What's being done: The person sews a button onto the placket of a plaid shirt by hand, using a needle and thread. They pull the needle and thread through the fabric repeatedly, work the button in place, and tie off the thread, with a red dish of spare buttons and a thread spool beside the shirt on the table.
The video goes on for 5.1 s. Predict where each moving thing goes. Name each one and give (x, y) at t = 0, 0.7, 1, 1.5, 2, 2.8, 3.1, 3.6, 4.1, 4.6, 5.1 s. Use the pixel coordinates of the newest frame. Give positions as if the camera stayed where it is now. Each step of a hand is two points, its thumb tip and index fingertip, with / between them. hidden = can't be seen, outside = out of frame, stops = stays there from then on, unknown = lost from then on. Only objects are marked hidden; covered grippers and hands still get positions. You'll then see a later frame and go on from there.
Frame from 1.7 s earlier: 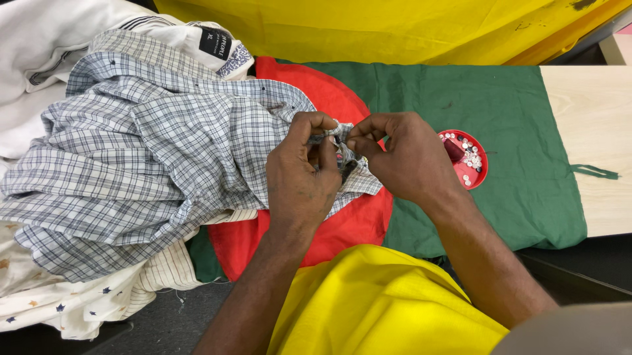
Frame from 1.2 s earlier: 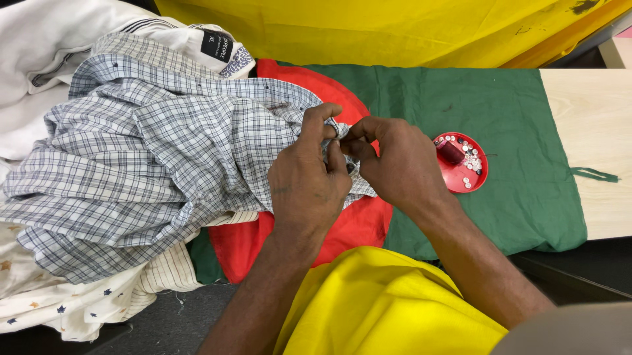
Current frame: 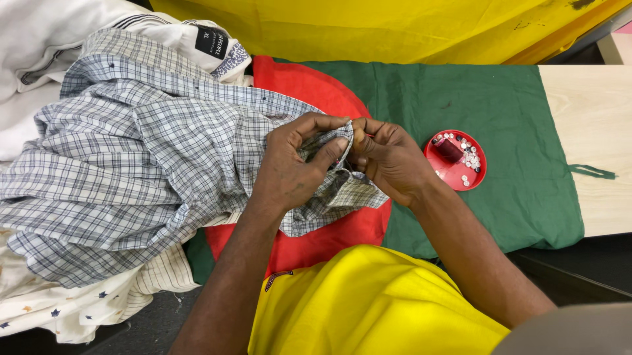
sewing needle with dark thread: (352, 138) (337, 144) (353, 136) (426, 94) (346, 146) (404, 120) (620, 39) (399, 116) (413, 113) (425, 110) (435, 107)
left hand: (344, 145)/(346, 128) (336, 147)/(334, 139) (338, 140)/(338, 130) (324, 129)/(323, 130) (328, 122)/(325, 123) (357, 149)/(356, 120) (358, 140)/(352, 139) (404, 60)/(410, 49) (342, 152)/(346, 147) (445, 135)/(453, 115) (354, 153)/(361, 131)
right hand: (352, 135)/(355, 140) (344, 147)/(345, 140) (354, 138)/(361, 135) (430, 94)/(432, 86) (350, 148)/(352, 146) (413, 123)/(411, 122) (617, 44)/(582, 63) (416, 129)/(409, 128) outside/(631, 88) (381, 145)/(372, 124) (473, 89)/(446, 107)

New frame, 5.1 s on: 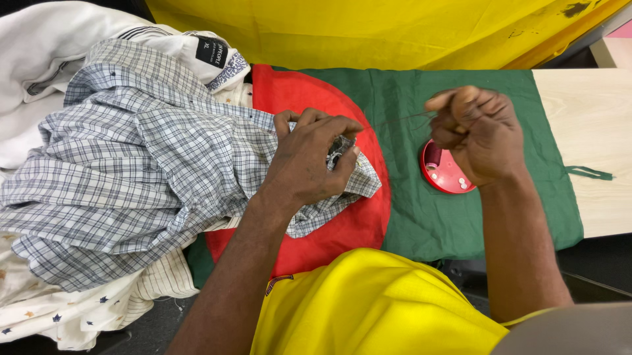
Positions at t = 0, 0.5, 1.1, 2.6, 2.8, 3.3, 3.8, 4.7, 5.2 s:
sewing needle with dark thread: (430, 108) (376, 138) (383, 116) (396, 121) (416, 140) (462, 136) (430, 107) (437, 120) (406, 117)
left hand: (350, 155)/(357, 133) (373, 135)/(382, 122) (358, 146)/(355, 104) (325, 149)/(323, 139) (319, 126)/(320, 120) (351, 128)/(347, 110) (418, 111)/(405, 109) (417, 125)/(418, 148) (408, 114)/(405, 126)
right hand: (466, 89)/(440, 107) (376, 144)/(370, 112) (400, 98)/(382, 125) (404, 120)/(393, 123) (411, 144)/(411, 126) (471, 131)/(462, 105) (441, 101)/(432, 73) (463, 112)/(463, 49) (445, 118)/(446, 53)

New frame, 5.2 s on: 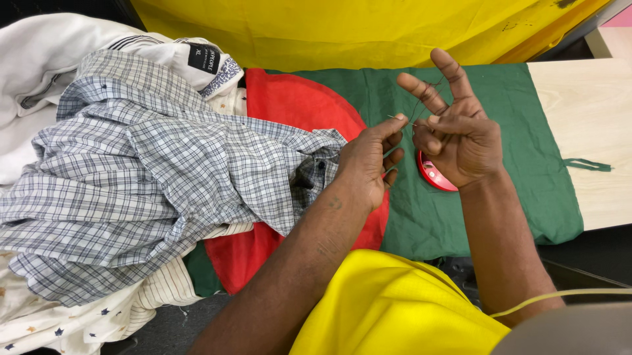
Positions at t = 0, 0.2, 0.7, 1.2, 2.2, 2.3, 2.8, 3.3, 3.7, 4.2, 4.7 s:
sewing needle with dark thread: (400, 119) (390, 115) (355, 82) (394, 91) (351, 131) (343, 128) (342, 112) (337, 124) (339, 132) stops
left hand: (402, 117)/(399, 128) (391, 114)/(386, 126) (358, 79)/(360, 86) (390, 91)/(381, 90) (335, 120)/(330, 124) (329, 115)/(325, 118) (322, 112)/(318, 113) (326, 119)/(316, 99) (326, 120)/(316, 102) (329, 118)/(318, 99) (328, 117)/(321, 99)
right hand: (439, 120)/(438, 54) (457, 107)/(446, 57) (467, 107)/(451, 111) (410, 93)/(406, 74) (365, 130)/(355, 130) (352, 129)/(344, 128) (342, 124)/(339, 125) (344, 126)/(343, 124) (343, 139)/(342, 135) (342, 145)/(339, 146) (342, 145)/(340, 148)

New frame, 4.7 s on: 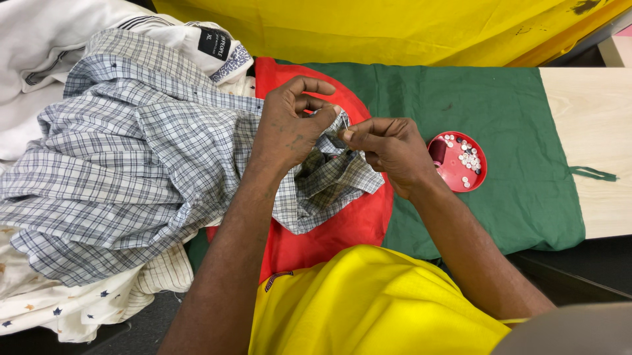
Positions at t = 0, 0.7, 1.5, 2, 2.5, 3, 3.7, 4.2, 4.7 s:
left hand: (337, 110)/(330, 91) (341, 120)/(337, 101) (334, 134)/(338, 125) (333, 133)/(337, 123) (338, 115)/(335, 115) (333, 115)/(332, 115) (335, 116)/(329, 116) (335, 121)/(332, 117) (332, 125)/(329, 119)
right hand: (349, 139)/(347, 141) (351, 126)/(350, 123) (354, 137)/(366, 146) (354, 134)/(367, 141) (352, 128)/(355, 119) (339, 142)/(345, 141) stops

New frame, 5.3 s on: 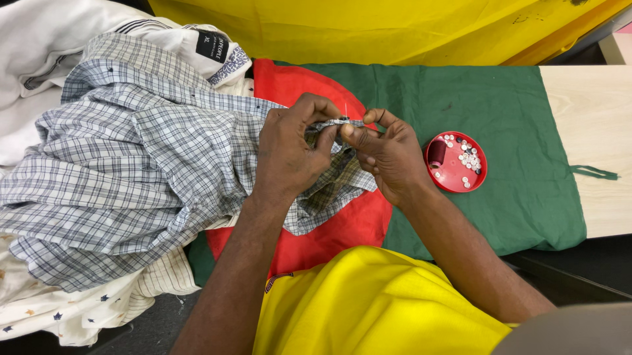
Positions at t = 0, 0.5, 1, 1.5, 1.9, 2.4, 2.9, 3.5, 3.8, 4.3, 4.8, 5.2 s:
sewing needle with dark thread: (346, 112) (348, 118) (365, 109) (374, 113) (442, 88) (424, 84) (498, 77) (599, 144) (590, 156) (536, 136) (390, 104) (406, 93)
left hand: (336, 128)/(333, 113) (338, 130)/(339, 121) (333, 127)/(344, 123) (337, 130)/(347, 127) (323, 124)/(332, 121) (323, 128)/(336, 122) (306, 124)/(313, 120) (295, 121)/(302, 116) (301, 123)/(308, 118) (304, 124)/(311, 118) (307, 123)/(318, 118) (305, 130)/(314, 122)
right hand: (349, 128)/(362, 121) (356, 122)/(350, 123) (398, 92)/(400, 107) (373, 108)/(367, 116) (456, 82)/(447, 89) (422, 84)/(413, 90) (494, 85)/(494, 80) (603, 144)/(610, 151) (612, 161)/(602, 164) (541, 133)/(535, 141) (395, 112)/(397, 101) (404, 87)/(406, 91)

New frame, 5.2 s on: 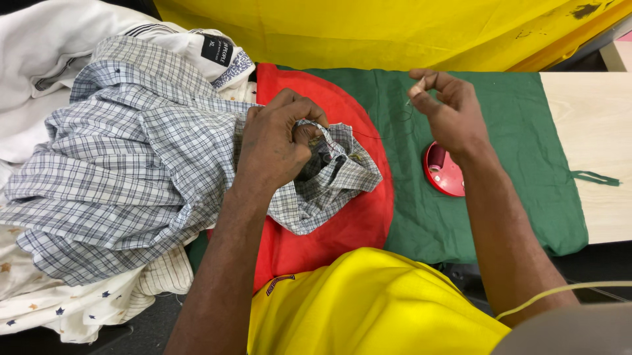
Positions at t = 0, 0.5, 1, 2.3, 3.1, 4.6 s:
sewing needle with dark thread: (411, 98) (335, 128) (419, 111) (340, 128) (401, 121) (338, 136)
left hand: (311, 133)/(319, 125) (321, 133)/(324, 126) (313, 137)/(321, 128) (324, 131)/(326, 124) (336, 131)/(337, 123) (317, 125)/(326, 125)
right hand: (409, 92)/(410, 95) (343, 130)/(344, 128) (423, 104)/(430, 100) (350, 127)/(355, 123) (405, 118)/(410, 117) (347, 143)/(346, 138)

